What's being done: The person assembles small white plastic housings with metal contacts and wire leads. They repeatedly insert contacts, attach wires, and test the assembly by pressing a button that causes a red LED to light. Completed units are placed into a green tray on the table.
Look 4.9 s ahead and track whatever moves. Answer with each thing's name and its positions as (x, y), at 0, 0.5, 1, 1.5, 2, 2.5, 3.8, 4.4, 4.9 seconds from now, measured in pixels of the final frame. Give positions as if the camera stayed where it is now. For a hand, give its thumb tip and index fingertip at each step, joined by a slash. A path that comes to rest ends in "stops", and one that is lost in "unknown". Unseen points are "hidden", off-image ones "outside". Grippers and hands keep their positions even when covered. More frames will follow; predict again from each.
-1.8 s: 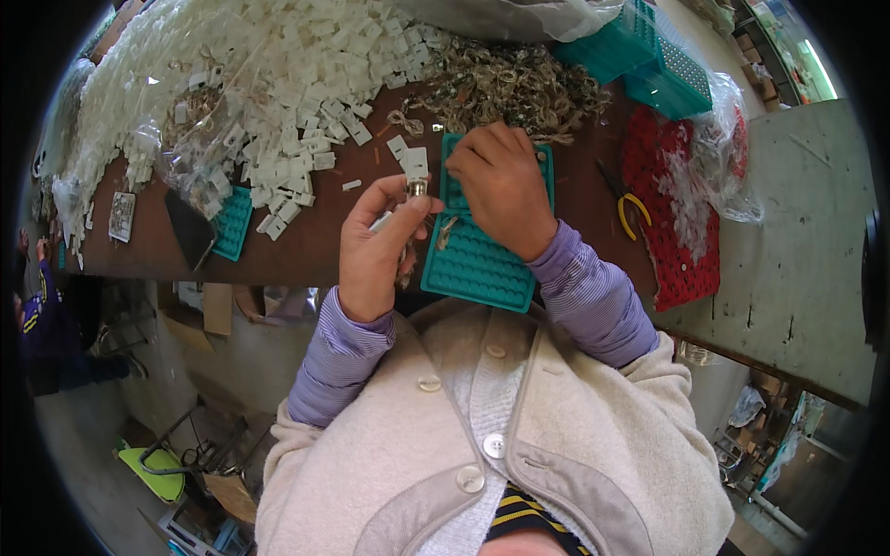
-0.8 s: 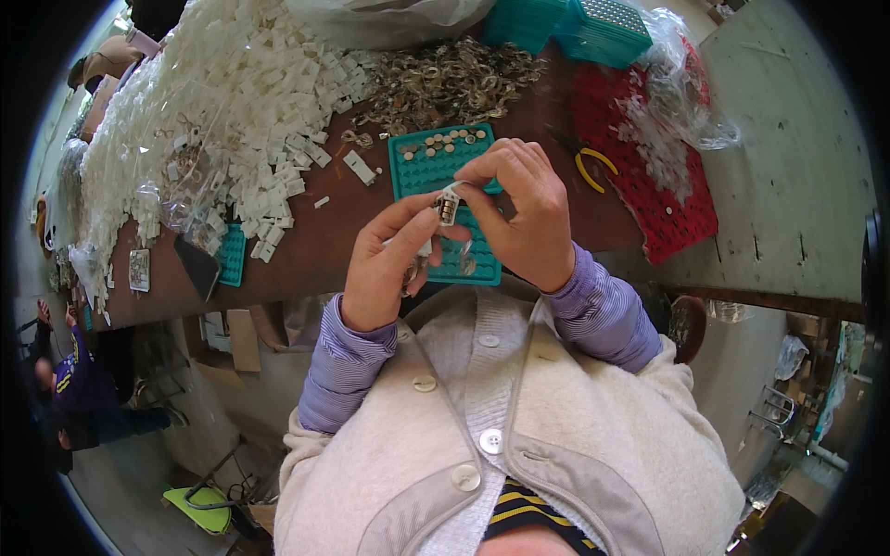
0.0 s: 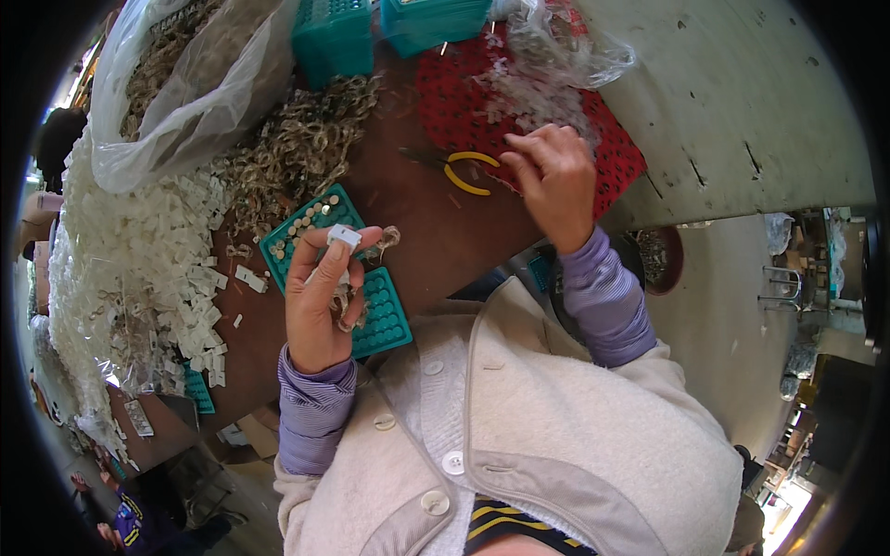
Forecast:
white plastic housing with wire lead: (343, 238) (382, 261) (331, 282) (306, 295) (339, 322) (297, 347) (255, 287) (265, 364) (285, 358)
white plastic hinged housing: (250, 278) (250, 278) (250, 278) (250, 278) (250, 278) (250, 278) (249, 258) (266, 325) (293, 324)
coiled LED wire string: hidden hidden hidden (364, 153) (376, 245) (354, 306) (336, 299) (306, 337) (354, 320)
left hand: (337, 240)/(348, 235) (363, 267)/(385, 240) (298, 280)/(334, 288) (270, 271)/(307, 279) (351, 279)/(307, 246) (337, 314)/(318, 294) (263, 277)/(242, 273) (300, 339)/(276, 333) (317, 334)/(306, 326)
right hand: (500, 161)/(506, 145) (397, 248)/(407, 244) (345, 267)/(349, 249) (388, 154)/(388, 145) (397, 251)/(399, 252) (375, 308)/(354, 301) (354, 292)/(350, 300) (309, 326)/(308, 327) (337, 313)/(335, 316)

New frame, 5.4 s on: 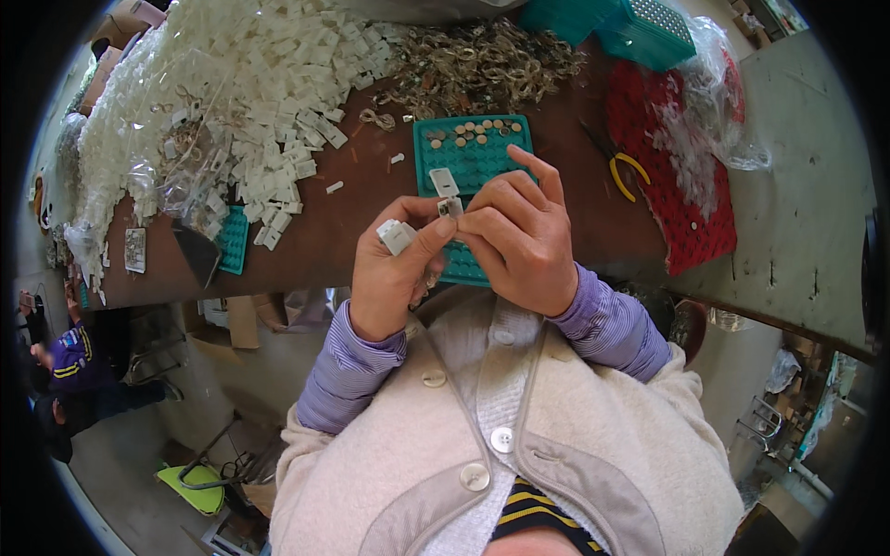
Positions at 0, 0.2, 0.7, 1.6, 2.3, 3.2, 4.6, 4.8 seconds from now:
white plastic housing with wire lead: (396, 236) (357, 208) (356, 205) (357, 210) (368, 211) (361, 211) (430, 205) (497, 198)
white plastic hinged housing: (446, 193) (400, 163) (394, 161) (406, 165) (415, 171) (395, 166) (520, 198) (584, 206)
coiled LED wire string: (454, 220) (438, 213) (436, 211) (439, 212) (447, 217) (419, 236) (475, 246) (510, 253)
left hand: (439, 216)/(439, 214) (402, 183)/(412, 180) (392, 179)/(406, 173) (399, 185)/(407, 168) (411, 192)/(415, 173) (400, 190)/(406, 182) (480, 198)/(484, 201) (539, 196)/(542, 208)
right hand: (463, 224)/(465, 221) (468, 161)/(466, 152) (464, 144)/(462, 138) (468, 150)/(461, 147) (470, 168)/(466, 162) (452, 134)/(437, 129) (511, 219)/(533, 213) (556, 223)/(581, 226)

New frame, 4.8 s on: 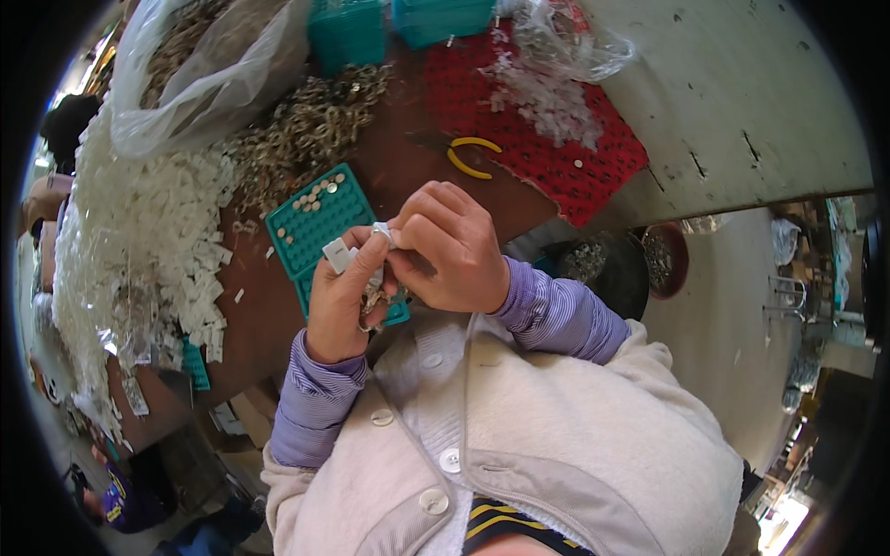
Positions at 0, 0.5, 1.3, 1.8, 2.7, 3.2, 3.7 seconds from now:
white plastic housing with wire lead: (339, 254) (342, 232) (352, 270) (297, 244) (316, 265) (304, 273) (209, 323)
white plastic hinged housing: (382, 234) (386, 212) (391, 225) (345, 211) (364, 243) (339, 252) (229, 307)
coiled LED wire string: (373, 295) (392, 272) (393, 300) (377, 215) (385, 278) (361, 294) (259, 333)
left hand: (373, 233)/(388, 239) (365, 213)/(385, 211) (385, 233)/(393, 219) (334, 215)/(353, 204) (344, 239)/(370, 241) (325, 255)/(344, 256) (200, 295)/(227, 272)
right hand: (396, 250)/(411, 244) (398, 227)/(391, 197) (398, 234)/(397, 216) (470, 156)/(470, 144) (378, 229)/(386, 224) (345, 250)/(341, 249) (257, 225)/(251, 211)

